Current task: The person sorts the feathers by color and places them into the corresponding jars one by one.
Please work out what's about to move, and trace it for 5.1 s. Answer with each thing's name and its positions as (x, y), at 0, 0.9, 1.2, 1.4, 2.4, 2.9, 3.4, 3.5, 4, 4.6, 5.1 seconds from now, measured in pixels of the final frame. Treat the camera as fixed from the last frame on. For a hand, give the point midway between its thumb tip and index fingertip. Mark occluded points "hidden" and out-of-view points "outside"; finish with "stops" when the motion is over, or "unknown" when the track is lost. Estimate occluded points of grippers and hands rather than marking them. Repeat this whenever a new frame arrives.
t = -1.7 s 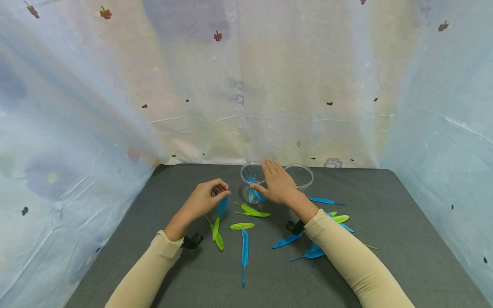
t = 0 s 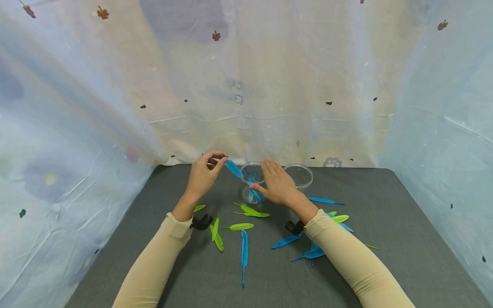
blue feather: (233, 169) (243, 173) (245, 174) (246, 175) (246, 176) (247, 175) (248, 178) (250, 180) hidden hidden hidden
left hand: (224, 158) (234, 163) (237, 164) (238, 165) (237, 166) (238, 166) (241, 168) (242, 168) (239, 170) (233, 187) (236, 211)

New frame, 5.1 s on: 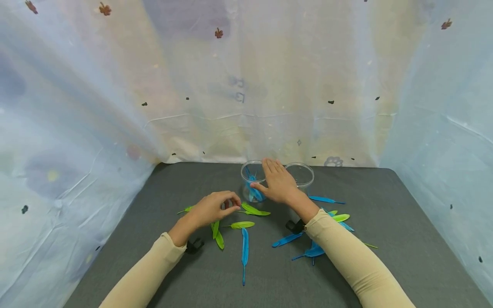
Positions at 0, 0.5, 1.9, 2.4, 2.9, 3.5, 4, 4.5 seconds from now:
blue feather: (246, 251) (246, 251) (243, 254) (246, 256) (244, 239) (233, 219) (224, 203) (226, 183)
left hand: (237, 210) (239, 239) (242, 276) (248, 270) (249, 248) (237, 218) (226, 195) (222, 175)

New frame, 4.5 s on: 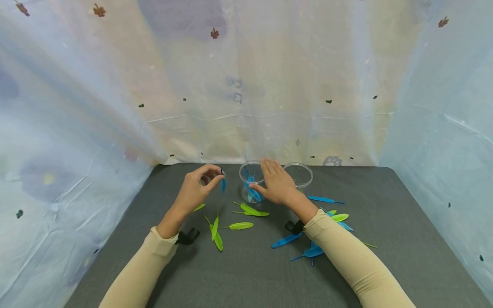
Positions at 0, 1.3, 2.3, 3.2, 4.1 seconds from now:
blue feather: (223, 184) (248, 172) (248, 177) (250, 182) (251, 185)
left hand: (220, 176) (231, 155) (238, 162) (240, 165) (240, 167)

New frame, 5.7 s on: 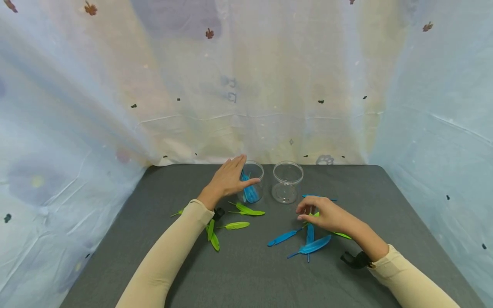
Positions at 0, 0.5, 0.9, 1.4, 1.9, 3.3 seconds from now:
blue feather: (283, 237) (283, 237) (284, 237) (282, 229) (283, 225) (283, 163)
right hand: (295, 218) (299, 230) (298, 232) (298, 228) (298, 218) (298, 159)

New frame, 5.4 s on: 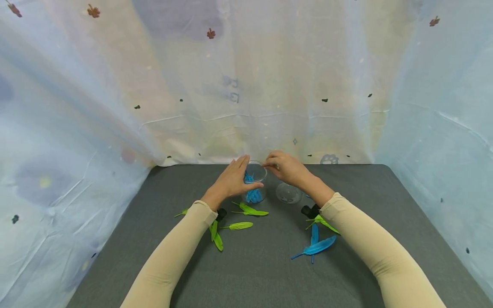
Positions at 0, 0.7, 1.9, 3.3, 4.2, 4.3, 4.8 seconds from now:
broad blue feather: (317, 247) (317, 247) (317, 247) (304, 248) (296, 218) (297, 217) (298, 202)
right hand: (262, 169) (278, 178) (295, 233) (295, 258) (286, 219) (287, 218) (292, 199)

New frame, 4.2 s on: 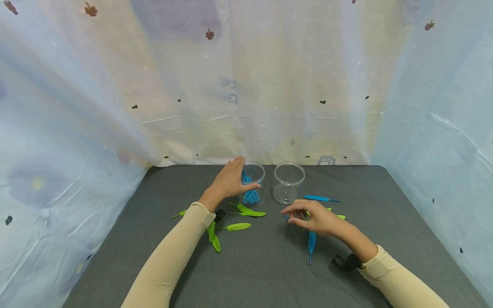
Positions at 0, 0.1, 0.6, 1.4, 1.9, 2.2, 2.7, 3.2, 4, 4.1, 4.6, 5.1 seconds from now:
broad blue feather: (293, 219) (295, 217) (296, 203) (293, 188) (289, 173) (286, 167) (273, 160) (261, 167) (254, 174) (254, 175) (252, 180) hidden
right hand: (284, 220) (285, 218) (290, 200) (292, 172) (293, 157) (294, 151) (287, 149) (273, 153) (259, 161) (259, 161) (255, 164) (263, 159)

